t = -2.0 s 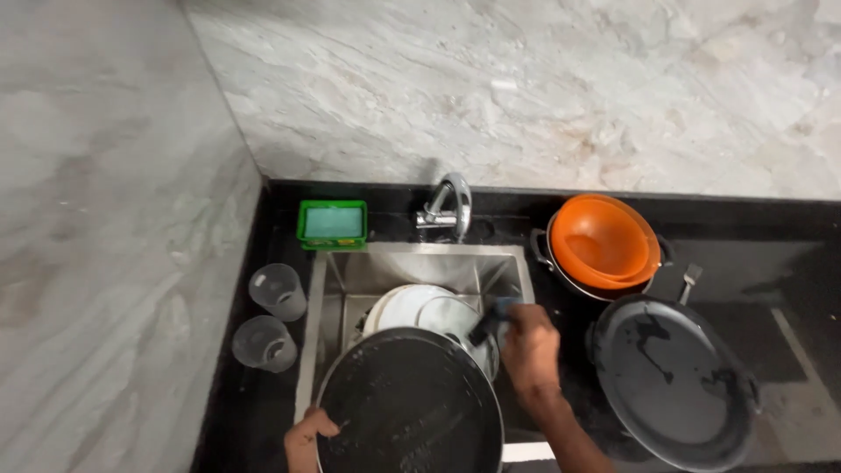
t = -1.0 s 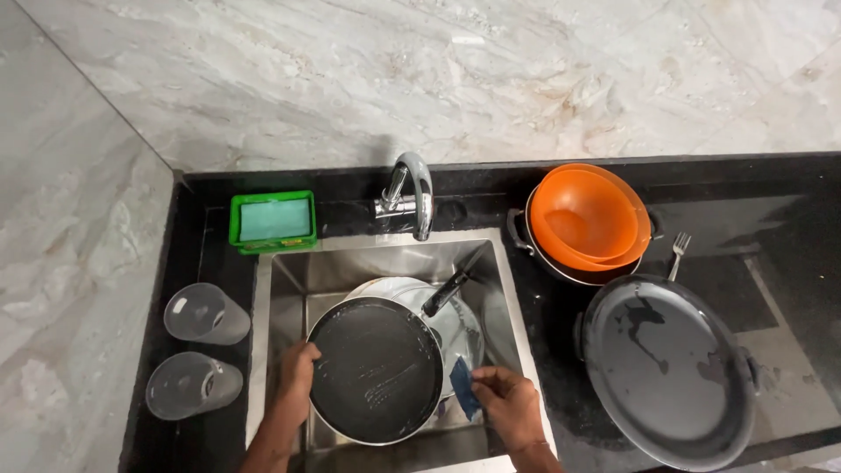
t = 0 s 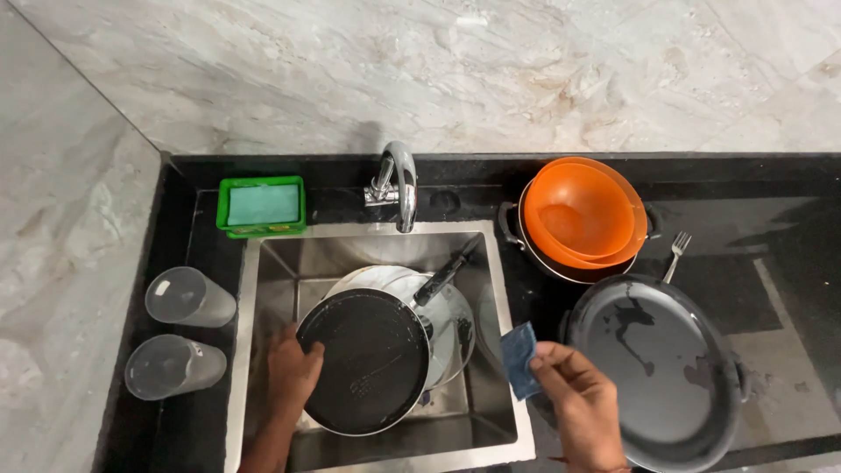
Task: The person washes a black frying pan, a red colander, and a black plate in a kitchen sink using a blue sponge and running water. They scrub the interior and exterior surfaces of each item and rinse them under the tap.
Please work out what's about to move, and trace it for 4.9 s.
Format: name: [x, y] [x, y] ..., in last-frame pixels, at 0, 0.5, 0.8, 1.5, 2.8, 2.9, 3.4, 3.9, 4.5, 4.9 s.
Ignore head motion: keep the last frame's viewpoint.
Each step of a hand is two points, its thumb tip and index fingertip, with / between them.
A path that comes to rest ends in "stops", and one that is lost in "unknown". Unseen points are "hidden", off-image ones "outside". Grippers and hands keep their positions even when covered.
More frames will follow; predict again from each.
black frying pan: [363, 361] outside stops
blue sponge: [520, 360] [635, 351] [688, 376] [660, 382] [414, 360] [347, 389] [323, 306] [353, 255] [281, 343] [289, 394]
large black plate: [654, 373] [654, 373] [665, 381] [658, 377] [413, 407] [411, 414] [417, 401] [421, 404] [416, 386] [407, 359]
left hand: [318, 342]/[298, 322] [582, 381]/[556, 373] [603, 383]/[567, 372] [602, 375]/[595, 389] [307, 370]/[340, 357] [303, 376]/[338, 358] [306, 354]/[344, 353] [305, 344]/[331, 367] [270, 340]/[321, 332] [298, 327]/[324, 329]
right hand: [537, 362]/[533, 349] [653, 361]/[655, 347] [702, 382]/[702, 373] [671, 393]/[675, 384] [429, 404]/[408, 350] [386, 412]/[354, 368] [369, 335]/[336, 303] [379, 293]/[340, 263] [324, 390]/[263, 375] [340, 416]/[279, 404]

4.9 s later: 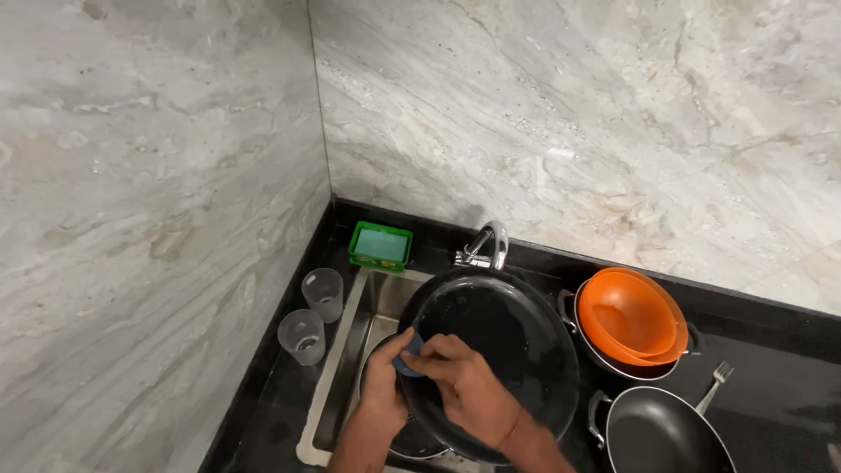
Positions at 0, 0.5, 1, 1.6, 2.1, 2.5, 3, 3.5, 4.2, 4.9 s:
blue sponge: [410, 356] [406, 355] [410, 393] [456, 320] [477, 282] [490, 246] [449, 246] [437, 250] [441, 270] [422, 383]
large black plate: [488, 364] [485, 354] [474, 339] [465, 349] [466, 362] [461, 361] [459, 366] [464, 365] [478, 360] [452, 322]
left hand: [403, 328]/[420, 336] [392, 316]/[417, 325] [377, 308]/[408, 303] [375, 312]/[397, 322] [394, 331]/[398, 337] [395, 333]/[388, 361] [392, 331]/[380, 364] [393, 325]/[395, 353] [389, 313]/[399, 352] [361, 294]/[381, 319]
right hand: [437, 384]/[404, 359] [430, 400]/[400, 368] [435, 410]/[410, 386] [461, 352]/[446, 328] [471, 311]/[471, 302] [486, 267]/[491, 244] [459, 269]/[448, 243] [449, 283]/[432, 261] [452, 296]/[443, 277] [436, 399]/[421, 389]

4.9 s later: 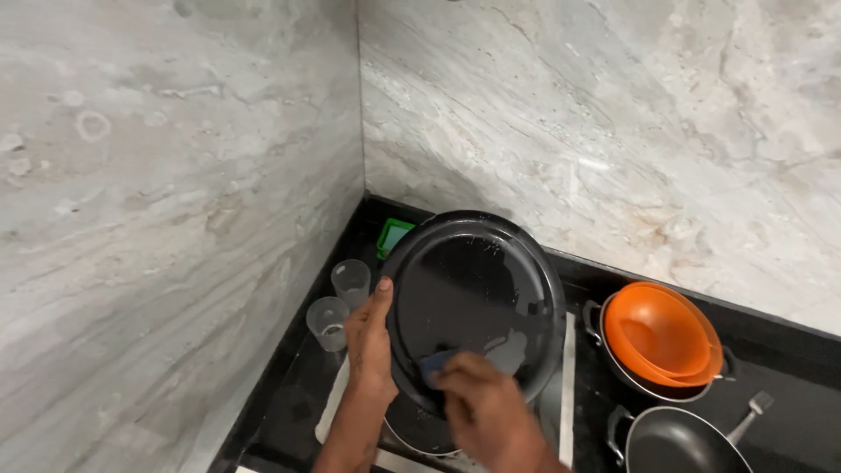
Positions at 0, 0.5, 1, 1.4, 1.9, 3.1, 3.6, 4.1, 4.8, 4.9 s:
blue sponge: [438, 367] [459, 353] [513, 323] [467, 298] [461, 307] [453, 358] [433, 353] [427, 355] [437, 363] [449, 364]
large black plate: [470, 313] [459, 299] [466, 300] [490, 309] [481, 313] [459, 294] [461, 301] [454, 304] [467, 302] [458, 300]
left hand: [385, 279]/[402, 305] [371, 270]/[397, 277] [376, 273]/[381, 307] [391, 285]/[399, 317] [398, 286]/[414, 307] [371, 286]/[383, 326] [370, 294]/[387, 295] [362, 298]/[376, 299] [370, 296]/[381, 301] [362, 298]/[381, 298]
right hand: [450, 384]/[436, 372] [469, 379]/[452, 354] [516, 366]/[497, 327] [472, 338]/[457, 305] [460, 339]/[451, 311] [438, 402]/[441, 371] [429, 399]/[420, 377] [430, 404]/[418, 379] [439, 410]/[429, 389] [461, 407]/[447, 389]

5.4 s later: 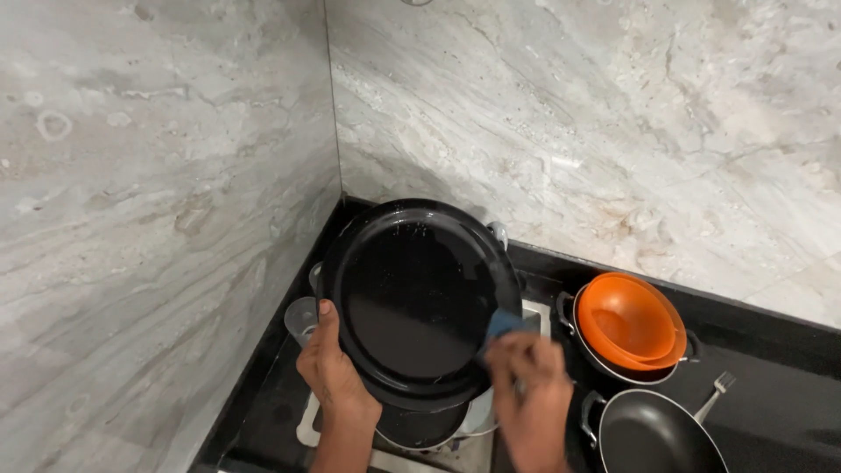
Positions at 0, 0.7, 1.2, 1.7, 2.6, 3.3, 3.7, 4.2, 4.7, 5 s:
blue sponge: [507, 328] [499, 353] [526, 325] [494, 297] [503, 294] [440, 336] [462, 335] [455, 333] [435, 317] [486, 291]
large black plate: [419, 304] [410, 297] [434, 347] [440, 372] [437, 350] [445, 351] [450, 351] [460, 358] [466, 366] [469, 365]
left hand: [323, 304]/[354, 317] [322, 306]/[335, 355] [374, 314]/[354, 341] [408, 336]/[388, 358] [377, 330]/[367, 361] [382, 329]/[365, 365] [385, 327]/[364, 367] [398, 329]/[373, 368] stops
right hand: [486, 362]/[482, 350] [508, 328]/[503, 329] [527, 311]/[518, 307] [493, 301]/[495, 279] [501, 333]/[490, 307] [442, 362]/[440, 338] [478, 363]/[454, 335] [451, 355]/[452, 328] [444, 336]/[444, 319] [480, 294]/[488, 282]

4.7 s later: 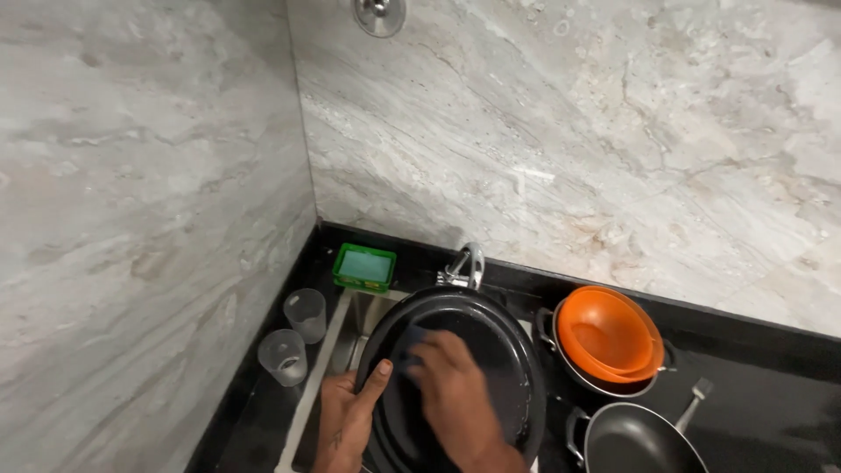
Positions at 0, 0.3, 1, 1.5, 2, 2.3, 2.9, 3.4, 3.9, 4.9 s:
blue sponge: [414, 346] [464, 316] [444, 295] [467, 314] [438, 311] [469, 306] [471, 322] [496, 317] [450, 336] [466, 364]
large black plate: [449, 392] [452, 391] [467, 408] [469, 410] [473, 415] [466, 407] [466, 407] [460, 402] [471, 394] [443, 363]
left hand: [386, 359]/[355, 401] [382, 360]/[351, 404] [402, 371]/[371, 411] [410, 372]/[376, 408] [423, 379]/[402, 403] [413, 376]/[391, 404] [407, 378]/[384, 410] [403, 371]/[380, 403] [394, 343]/[374, 387] [361, 329]/[340, 384]
right hand: [424, 364]/[423, 348] [459, 319]/[466, 306] [441, 327]/[435, 301] [469, 317]/[456, 297] [435, 347]/[429, 316] [467, 315]/[458, 293] [475, 328]/[479, 296] [502, 322]/[500, 299] [453, 362]/[438, 331] [467, 376]/[459, 347]

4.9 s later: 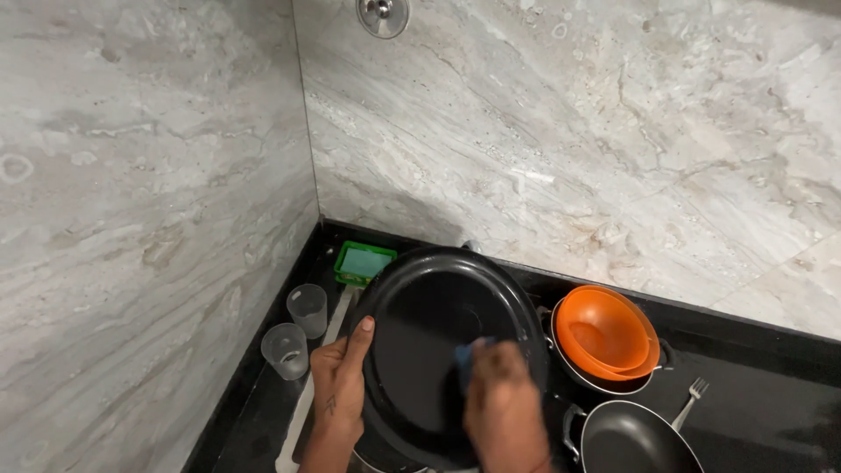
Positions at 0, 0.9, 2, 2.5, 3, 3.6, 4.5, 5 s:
blue sponge: [469, 359] [456, 332] [388, 365] [399, 362] [404, 398] [505, 320] [484, 281] [484, 290]
large black plate: [447, 357] [434, 313] [446, 313] [446, 311] [427, 313] [429, 324] [463, 359] [462, 358]
left hand: [367, 324]/[346, 377] [355, 297]/[364, 333] [361, 298]/[356, 349] [363, 298]/[356, 352] [341, 305]/[354, 342] [345, 314]/[339, 368] [387, 326]/[369, 379] [387, 326]/[371, 379]
right hand: [470, 370]/[463, 342] [462, 337]/[451, 314] [409, 374]/[398, 353] [416, 376]/[407, 356] [430, 405]/[416, 382] [519, 333]/[513, 316] [502, 288]/[499, 272] [490, 304]/[484, 287]

